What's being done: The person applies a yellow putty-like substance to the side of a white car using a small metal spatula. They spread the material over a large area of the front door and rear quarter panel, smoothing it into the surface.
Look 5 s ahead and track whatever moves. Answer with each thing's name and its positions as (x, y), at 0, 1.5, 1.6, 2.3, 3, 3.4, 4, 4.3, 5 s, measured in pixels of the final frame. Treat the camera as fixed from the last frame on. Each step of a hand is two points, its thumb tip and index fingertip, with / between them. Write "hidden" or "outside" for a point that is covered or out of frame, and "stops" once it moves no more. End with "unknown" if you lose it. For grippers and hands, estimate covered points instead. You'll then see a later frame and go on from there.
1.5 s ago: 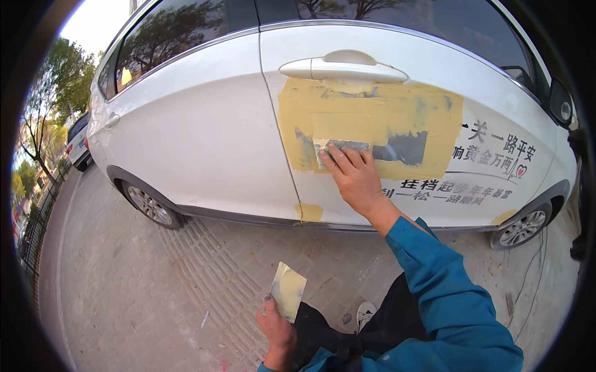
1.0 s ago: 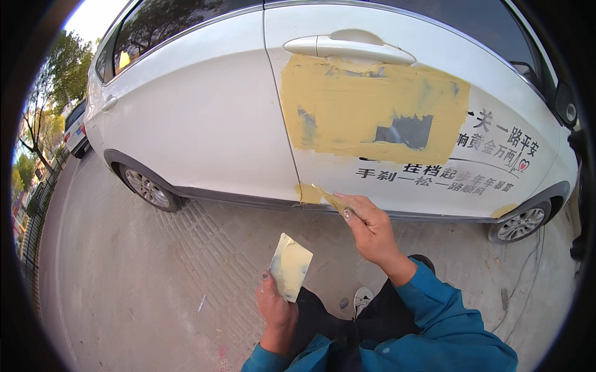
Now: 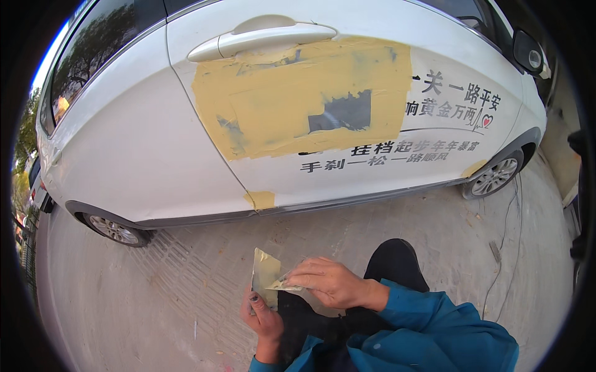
putty-smeared metal spatula: (285, 283) (395, 92) (394, 106) (373, 126) (308, 266) (403, 143) (286, 159) (246, 168) (259, 247)
flat metal putty palette blade: (265, 277) (272, 279) (274, 280) (274, 282) (267, 271) (257, 288) (227, 317) (220, 328) (247, 289)
left hand: (250, 294)/(265, 285) (254, 291)/(269, 290) (254, 291)/(270, 290) (254, 293)/(271, 298) (239, 278)/(258, 261) (230, 295)/(247, 279) (203, 328)/(215, 311) (196, 340)/(209, 321) (222, 300)/(236, 283)
right hand: (309, 282)/(291, 276) (397, 112)/(383, 94) (396, 125)/(383, 108) (378, 144)/(362, 128) (322, 267)/(307, 254) (392, 152)/(403, 139) (274, 171)/(286, 151) (236, 183)/(243, 161) (271, 254)/(259, 243)

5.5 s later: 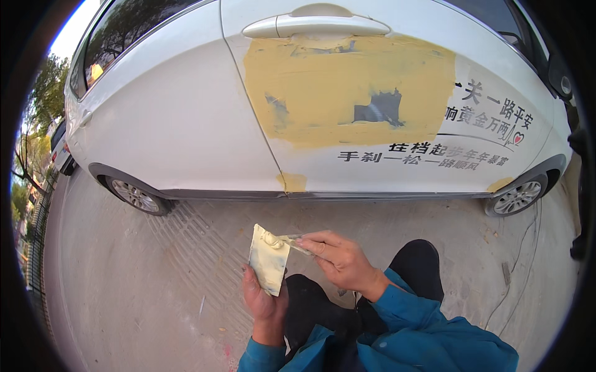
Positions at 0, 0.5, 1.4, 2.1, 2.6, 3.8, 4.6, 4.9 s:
putty-smeared metal spatula: (298, 244) (314, 254) (424, 141) (387, 144) (371, 144) (388, 73) (419, 94) (432, 59)
flat metal putty palette blade: (268, 259) (283, 257) (280, 277) stops
left hand: (241, 266)/(260, 248) (273, 280)/(278, 257) (266, 284)/(276, 292) (261, 289)/(274, 291) (261, 289)/(273, 295) (262, 288)/(274, 293) (263, 283)/(275, 285) (267, 287)/(273, 292)
right hand: (318, 254)/(302, 240) (324, 254)/(315, 245) (426, 153)/(429, 136) (388, 155)/(377, 137) (370, 155)/(358, 138) (389, 93)/(371, 73) (423, 110)/(409, 91) (433, 80)/(421, 59)

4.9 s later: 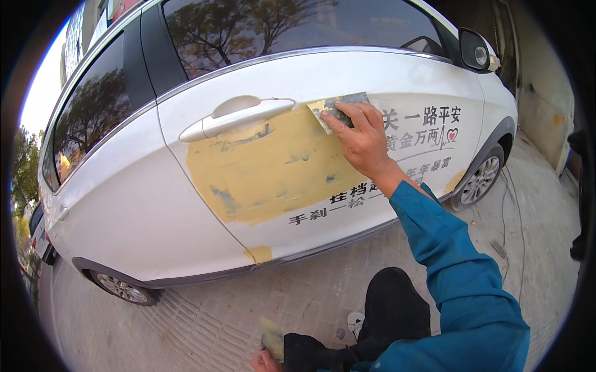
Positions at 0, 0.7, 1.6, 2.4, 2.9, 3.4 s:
putty-smeared metal spatula: (339, 111) (334, 115) (368, 145) (364, 171) (306, 285) (276, 317)
flat metal putty palette blade: (273, 339) (271, 342) (281, 336) (280, 338) (284, 319) (254, 336)
left hand: (264, 349)/(272, 353) (263, 351)/(273, 355) (274, 345)/(275, 347) (265, 345)/(277, 345) (260, 330)/(278, 317) (237, 348)/(247, 333)
right hand: (346, 129)/(328, 116) (340, 136)/(323, 122) (373, 161)/(357, 150) (368, 184)/(354, 174) (316, 288)/(305, 278) (290, 317)/(276, 312)

